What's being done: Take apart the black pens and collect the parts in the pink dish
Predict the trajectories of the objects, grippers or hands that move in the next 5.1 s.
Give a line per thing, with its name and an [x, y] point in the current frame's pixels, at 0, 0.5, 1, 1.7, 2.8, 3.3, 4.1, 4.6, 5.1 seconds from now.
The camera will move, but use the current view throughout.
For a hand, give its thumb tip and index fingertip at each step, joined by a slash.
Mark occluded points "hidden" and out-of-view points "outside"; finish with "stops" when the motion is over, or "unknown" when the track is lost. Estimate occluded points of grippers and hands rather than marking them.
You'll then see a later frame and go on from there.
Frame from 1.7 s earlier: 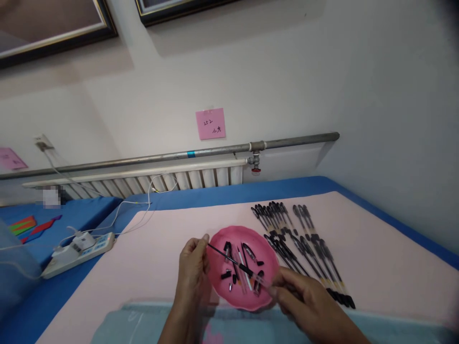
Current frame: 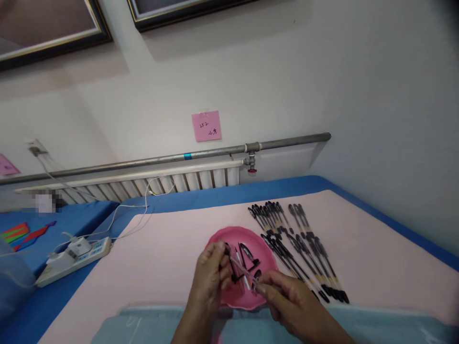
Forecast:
black pen with clear barrel: [250, 275] [254, 275] [246, 269] [237, 260] [241, 270] [241, 272] [241, 272] [241, 272] hidden
left hand: [225, 240]/[222, 253] [243, 254]/[249, 258] [235, 249]/[241, 256] [230, 246]/[232, 255] [233, 259]/[233, 265] [229, 254]/[231, 260] [225, 253]/[222, 250] [231, 256]/[234, 254] [235, 250]/[236, 249]
right hand: [256, 283]/[261, 297] [256, 273]/[260, 291] [256, 277]/[255, 301] [252, 281]/[259, 290] [258, 269]/[255, 277] [253, 268]/[253, 278] [250, 262]/[243, 261] [304, 269]/[303, 278] [294, 266]/[293, 277]

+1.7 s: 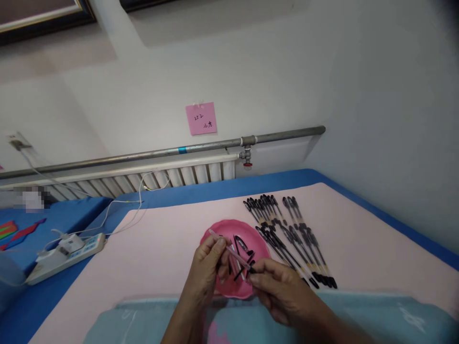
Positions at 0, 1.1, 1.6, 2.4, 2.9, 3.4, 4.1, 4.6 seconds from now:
black pen with clear barrel: [232, 251] [236, 261] [236, 263] [236, 263] [236, 263] hidden hidden hidden
black pen with clear barrel: hidden hidden hidden hidden [279, 249] [278, 246] [259, 268] [247, 274]
left hand: [224, 238]/[226, 247] [227, 251]/[228, 256] [224, 246]/[226, 252] [220, 245]/[217, 242] [226, 248]/[229, 246] [229, 242]/[231, 241] [210, 237]/[210, 235] [225, 239]/[230, 240]
right hand: [246, 271]/[253, 279] [252, 259]/[249, 268] [247, 259]/[247, 269] [245, 253]/[238, 252] [296, 258]/[295, 266] [287, 255]/[285, 266] [279, 287]/[279, 288] [260, 299]/[266, 295]

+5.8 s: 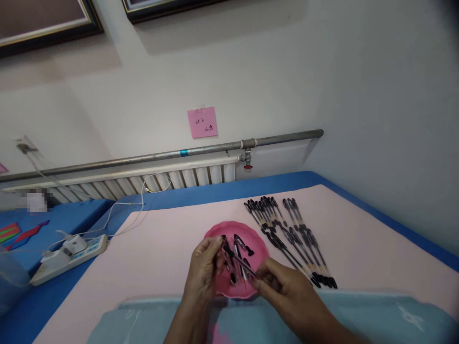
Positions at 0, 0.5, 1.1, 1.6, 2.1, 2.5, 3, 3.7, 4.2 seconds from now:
black pen with clear barrel: [245, 268] [252, 266] [248, 270] [257, 268] [264, 260] [261, 259] [240, 258] [238, 255] [230, 252]
thin pen ink refill: hidden hidden hidden [227, 251] [237, 239] [195, 238] [229, 245] [227, 245] [222, 246]
left hand: [221, 235]/[218, 249] [212, 232]/[215, 242] [232, 241]/[232, 248] [206, 230]/[202, 238] [225, 238]/[224, 236] [195, 228]/[196, 232] [234, 241]/[237, 245] [231, 240]/[233, 241] [225, 238]/[225, 240]
right hand: [254, 279]/[261, 288] [258, 271]/[263, 283] [252, 273]/[256, 286] [263, 271]/[271, 285] [267, 259]/[276, 274] [263, 260]/[271, 276] [255, 267]/[250, 284] [250, 274]/[253, 276] [256, 263]/[261, 276]

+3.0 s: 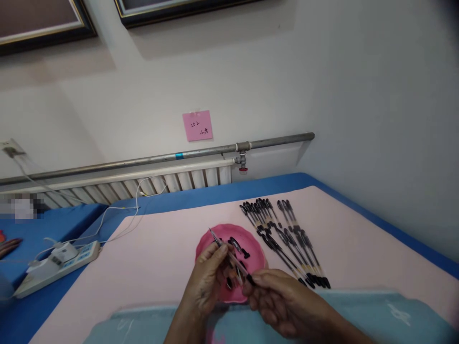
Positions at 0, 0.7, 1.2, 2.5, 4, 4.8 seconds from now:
black pen with clear barrel: [235, 261] [233, 258] [225, 256] [226, 269] hidden hidden
black pen with clear barrel: hidden hidden hidden hidden [279, 246] [260, 285]
left hand: [229, 243]/[232, 248] [226, 243]/[228, 244] [220, 241]/[220, 243] [215, 251]/[217, 254] [225, 254]/[224, 262] [203, 231]/[200, 248]
right hand: [250, 270]/[245, 287] [245, 277]/[248, 279] [251, 265]/[256, 278] [265, 255]/[260, 258] [287, 254]/[288, 262] [266, 289]/[265, 293]

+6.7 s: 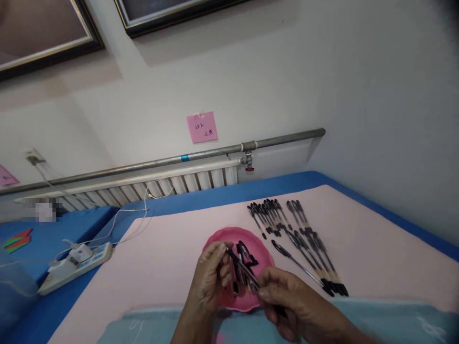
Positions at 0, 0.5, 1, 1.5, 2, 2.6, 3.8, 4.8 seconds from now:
black pen with clear barrel: [255, 282] [268, 283] [269, 273] [256, 283] [254, 288] [273, 274] [263, 275] [235, 261]
thin pen ink refill: hidden hidden [246, 251] [237, 261] [231, 263] [214, 260] [230, 270] hidden
left hand: [226, 243]/[231, 245] [208, 236]/[203, 249] [221, 243]/[225, 255] [222, 240]/[228, 245] [223, 246]/[222, 251] [209, 239]/[207, 250] [233, 258]/[229, 269] [228, 246]/[229, 260]
right hand: [255, 286]/[260, 289] [269, 281]/[273, 290] [270, 271]/[277, 284] [260, 285]/[264, 298] [254, 288]/[261, 301] [269, 267]/[274, 281] [261, 275]/[263, 285] [251, 288]/[256, 292]

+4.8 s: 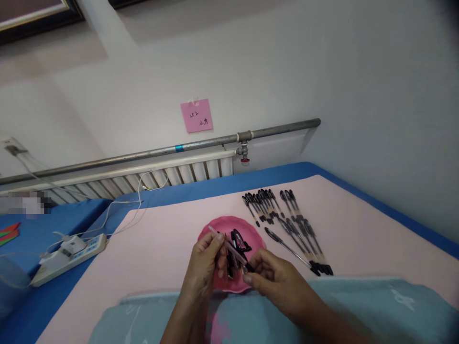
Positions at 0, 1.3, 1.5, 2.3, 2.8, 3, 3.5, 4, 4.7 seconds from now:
black pen with clear barrel: [229, 247] [229, 262] hidden hidden hidden hidden hidden hidden hidden
black pen with clear barrel: [291, 250] [282, 245] [280, 245] [263, 269] [252, 273] [251, 272] [249, 280] [248, 269] [249, 265]
left hand: [223, 233]/[223, 247] [220, 244]/[221, 249] [221, 245]/[222, 249] [211, 231]/[202, 249] [238, 239]/[243, 244] [237, 238]/[241, 245] [228, 235]/[226, 246] [223, 233]/[227, 237] [223, 232]/[223, 241]
right hand: [244, 271]/[249, 275] [261, 247]/[251, 245] [291, 250]/[283, 251] [269, 267]/[264, 274] [255, 270]/[254, 272] [253, 272]/[254, 273] [249, 272]/[250, 276] [249, 262]/[249, 281] [248, 272]/[254, 278]

